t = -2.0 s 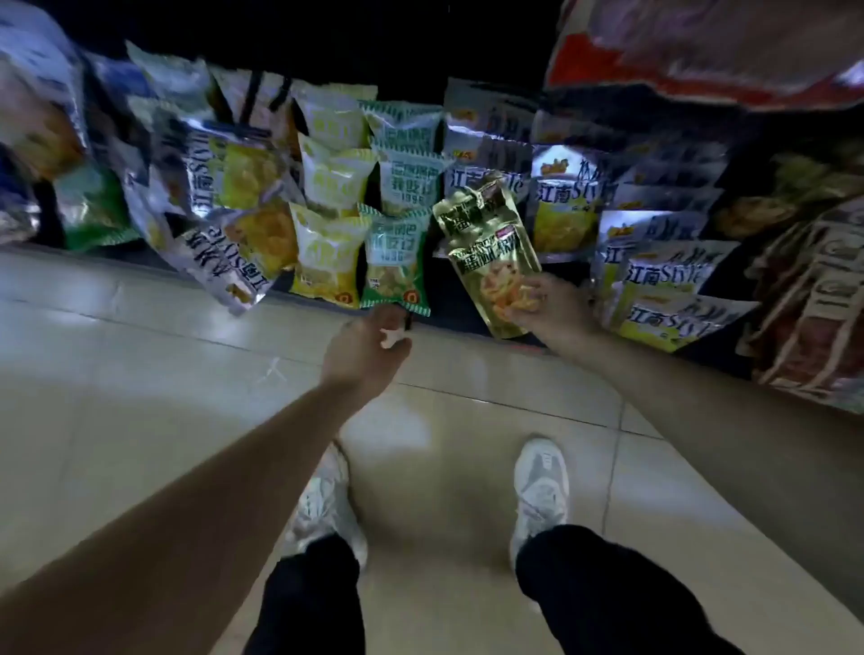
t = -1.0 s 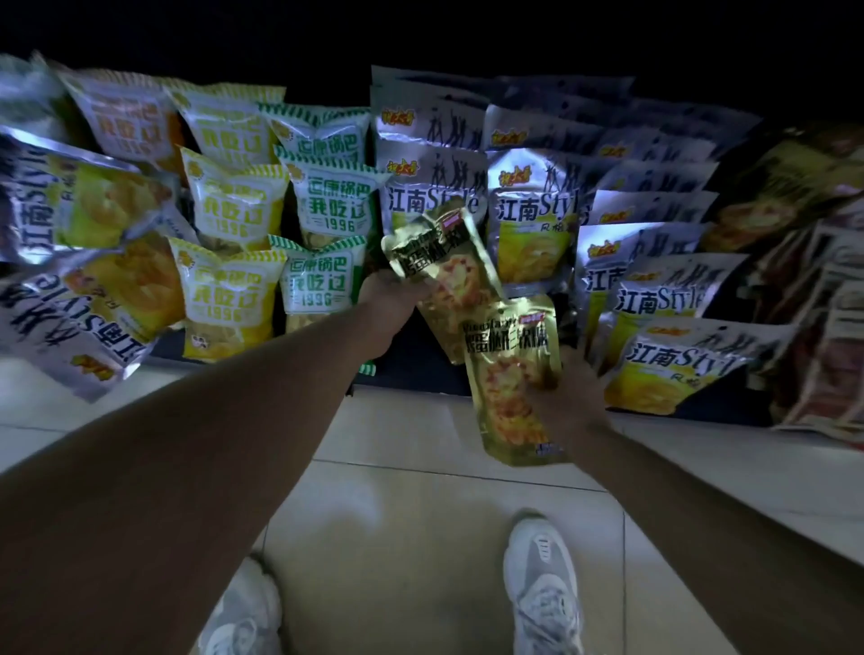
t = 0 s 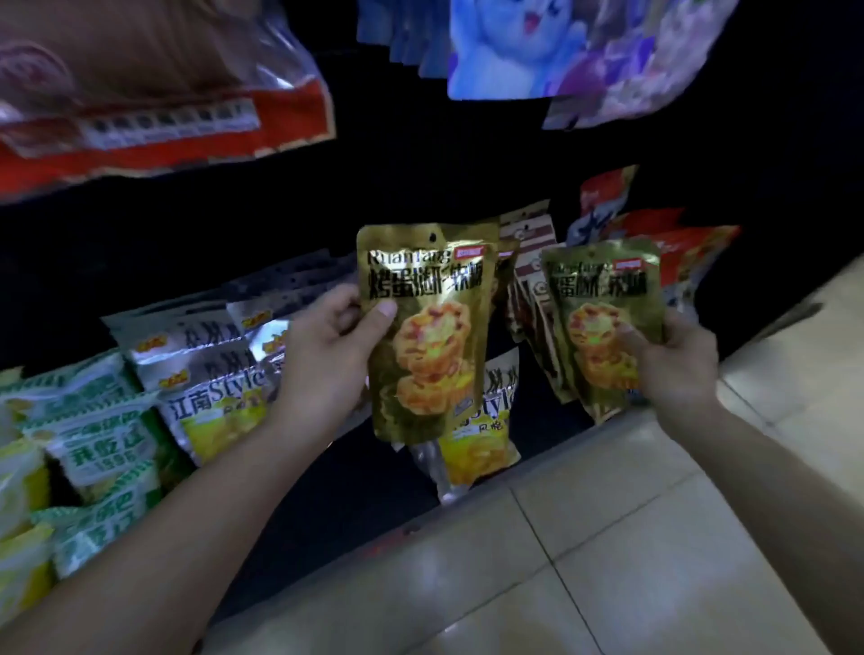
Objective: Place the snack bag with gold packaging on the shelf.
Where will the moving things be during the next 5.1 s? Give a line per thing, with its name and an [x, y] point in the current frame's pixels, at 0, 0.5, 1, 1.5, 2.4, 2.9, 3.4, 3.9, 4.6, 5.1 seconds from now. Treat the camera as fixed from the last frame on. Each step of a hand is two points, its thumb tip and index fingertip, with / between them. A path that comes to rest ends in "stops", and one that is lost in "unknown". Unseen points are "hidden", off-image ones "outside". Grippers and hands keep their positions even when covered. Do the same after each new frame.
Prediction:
gold snack pouch: [603, 324] [490, 291] [494, 292] [468, 273] stops
gold snack pouch: [427, 331] [420, 300] [459, 260] [524, 268] [471, 321] [492, 300] stops
left hand: [387, 307]/[393, 302] [407, 286]/[413, 310] [455, 264]/[445, 298] [537, 302]/[500, 272] [441, 432]/[427, 383] [356, 479]/[357, 435] [124, 593]/[87, 490] outside outside outside
right hand: [621, 324]/[622, 320] [521, 306]/[520, 294] [525, 281]/[518, 273] [572, 282]/[569, 259] [508, 373]/[485, 338] [440, 335]/[427, 331] [233, 535]/[234, 488] [94, 625]/[141, 521] [45, 632]/[57, 540] outside

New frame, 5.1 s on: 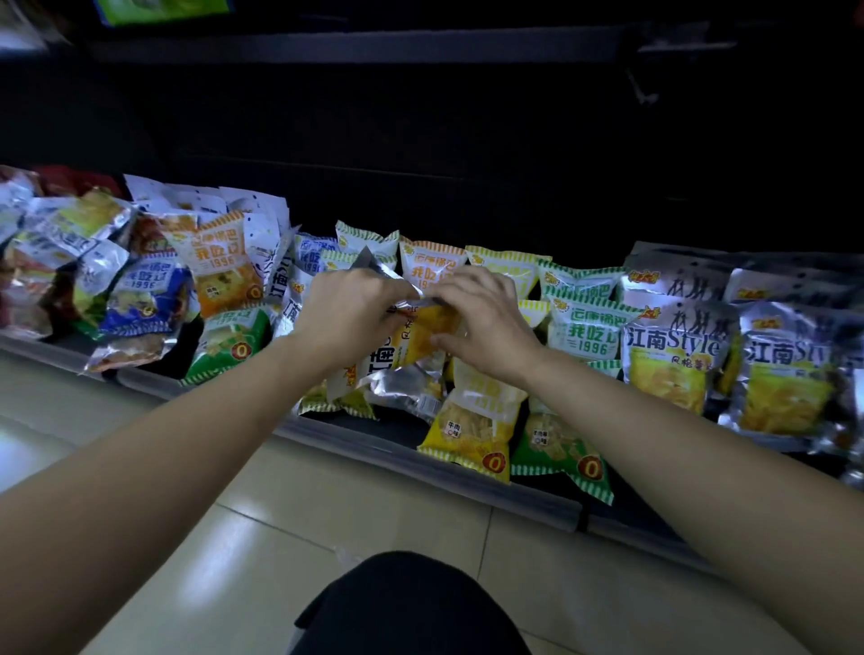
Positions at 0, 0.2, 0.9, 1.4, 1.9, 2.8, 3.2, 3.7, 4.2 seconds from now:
silver and yellow chip bag: [412, 335] [401, 323] [522, 265] [571, 277] [680, 289] [825, 404] [820, 411] [860, 423] [860, 423]
silver and yellow chip bag: [386, 306] [389, 307] [397, 309] [417, 296] [525, 243] [686, 302] [642, 330] [703, 372] [676, 383]
left hand: [409, 316]/[415, 295] [388, 294]/[377, 252] [380, 322]/[369, 330] [414, 319]/[406, 315] [515, 249]/[512, 243] [709, 301]/[694, 288] [652, 332]/[639, 313] [694, 385]/[687, 375] [646, 413]/[641, 396]
right hand: [430, 338]/[426, 292] [436, 318]/[442, 316] [531, 290]/[543, 312] [587, 305]/[610, 324] [702, 317]/[744, 342] [860, 437]/outside [763, 496]/[761, 447] [742, 459]/[795, 387] [693, 459]/[688, 426]

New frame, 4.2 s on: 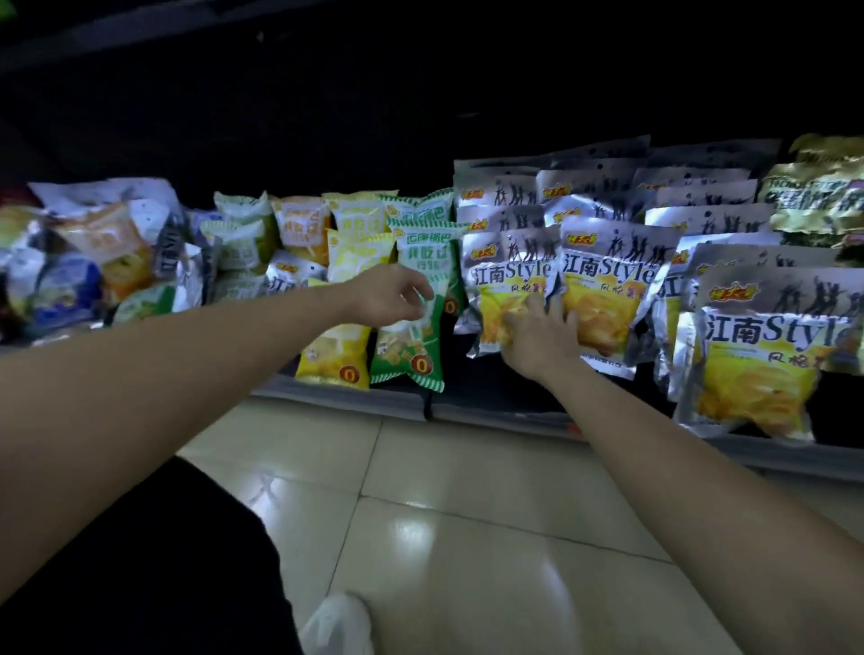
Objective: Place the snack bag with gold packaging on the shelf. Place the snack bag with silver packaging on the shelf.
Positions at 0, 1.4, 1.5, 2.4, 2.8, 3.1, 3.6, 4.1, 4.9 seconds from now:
silver snack bag: [190, 277] [190, 277] [190, 277] [190, 277] [190, 277] [173, 304] [87, 279] [55, 297] outside
silver snack bag: hidden hidden hidden [45, 217] [45, 217] [45, 217] outside outside outside
left hand: [424, 310]/[432, 298] outside outside outside [50, 321]/[74, 312] [79, 314]/[96, 309] [65, 266]/[108, 264] outside outside
right hand: [503, 346]/[506, 321] outside outside outside/[24, 262] [157, 275]/[223, 264] [183, 284]/[188, 290] [87, 268]/[98, 265] [57, 291]/[53, 292] outside

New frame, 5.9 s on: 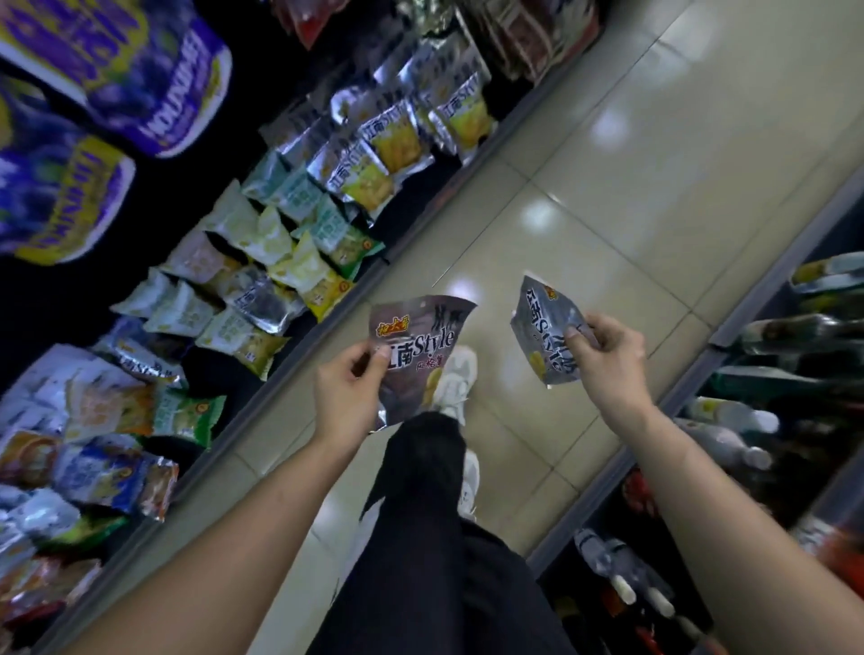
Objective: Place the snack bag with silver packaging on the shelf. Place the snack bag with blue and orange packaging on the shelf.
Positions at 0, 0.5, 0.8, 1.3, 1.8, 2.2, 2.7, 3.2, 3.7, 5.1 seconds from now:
silver snack bag: [548, 331] [577, 145] [532, 130] [449, 128] [423, 140] [406, 134] [415, 141] [412, 139] [420, 128] [420, 143]
silver snack bag: [416, 357] [456, 189] [433, 163] [372, 154] [382, 175] [368, 178] [364, 178] [379, 191] [365, 183] [365, 183]
left hand: [384, 347]/[393, 352] [429, 182]/[435, 193] [417, 166]/[425, 179] [359, 155]/[368, 167] [358, 161]/[344, 156] [337, 160]/[329, 168] [332, 157]/[328, 167] [382, 194]/[376, 183] [421, 233]/[408, 209] [379, 348]/[361, 338]
right hand: [569, 333]/[560, 330] [588, 152]/[585, 154] [554, 130]/[541, 130] [461, 119]/[457, 124] [428, 122]/[423, 130] [415, 102]/[406, 71] [413, 115]/[414, 116] [423, 118]/[410, 110] [441, 183]/[419, 163] [397, 253]/[373, 255]

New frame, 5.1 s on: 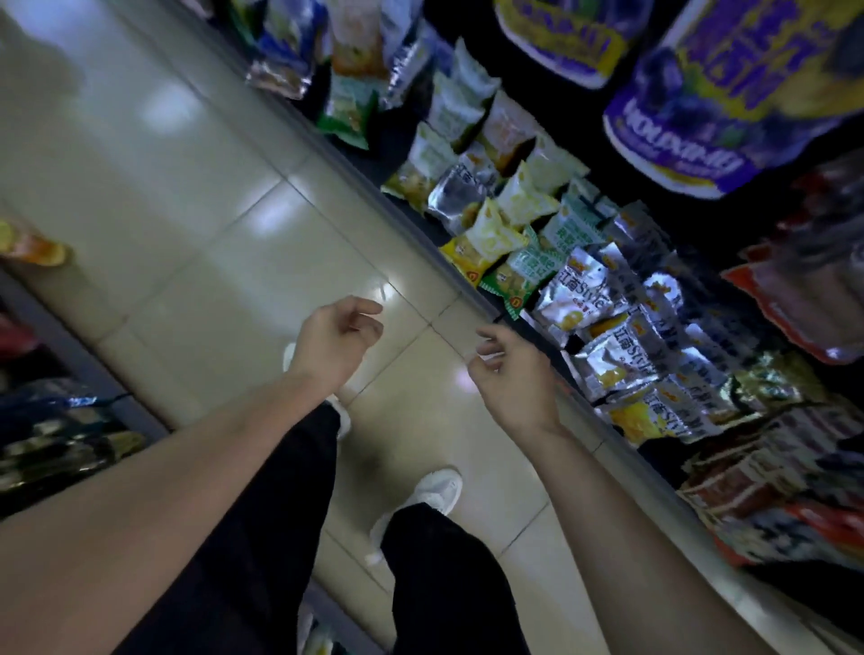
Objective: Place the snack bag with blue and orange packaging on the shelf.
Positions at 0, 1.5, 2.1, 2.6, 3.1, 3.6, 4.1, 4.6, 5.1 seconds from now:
blue snack bag: [288, 30] [288, 30] [287, 19] [283, 19] [251, 36] [300, 154] [406, 281] [477, 299] [444, 243]
orange and white snack bag: [356, 34] [356, 34] [358, 39] [351, 20] [338, 72] [377, 241] [491, 387] [549, 400] [513, 333]
left hand: [373, 332]/[384, 313] [199, 52]/[204, 49] [265, 33]/[251, 19] [259, 23]/[259, 25] [230, 37]/[230, 30] [277, 156]/[280, 141] [382, 279]/[391, 265] [451, 295]/[458, 285] [423, 245]/[424, 233]
right hand: [475, 357]/[475, 328] [293, 41]/[314, 38] [347, 40]/outside [328, 12]/outside [316, 59]/[349, 65] [359, 222]/[392, 243] [491, 392]/[501, 412] [553, 409]/[563, 426] [521, 335]/[535, 341]

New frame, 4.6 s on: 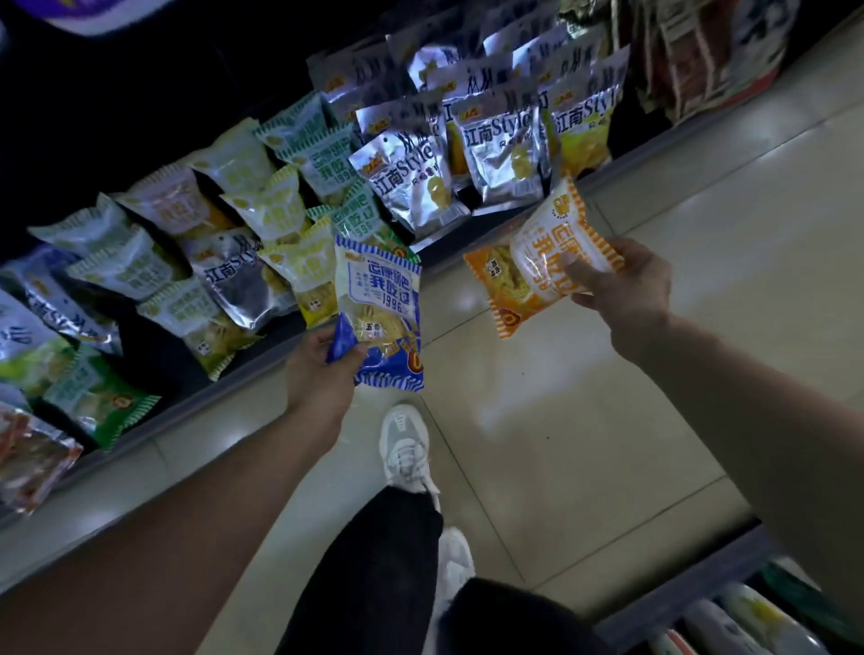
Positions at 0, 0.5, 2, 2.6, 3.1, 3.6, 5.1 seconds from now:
blue snack bag: [378, 313] [291, 330] [153, 343] [113, 355] [184, 375] stops
orange and white snack bag: [541, 257] [432, 273] [296, 303] [254, 303] [269, 274] [207, 254] [233, 257]
silver snack bag: [239, 277] [239, 277] [239, 277] [239, 277] [214, 297] [184, 320] [428, 218]
left hand: [362, 347]/[350, 333] [289, 357]/[275, 350] [190, 359]/[159, 373] [200, 347]/[163, 341] unknown
right hand: [559, 257]/[584, 250] [446, 265]/[459, 249] [308, 294]/[320, 265] [273, 290]/[285, 268] [297, 258]/[310, 247] [234, 233]/[251, 209] [444, 241]/[450, 236]

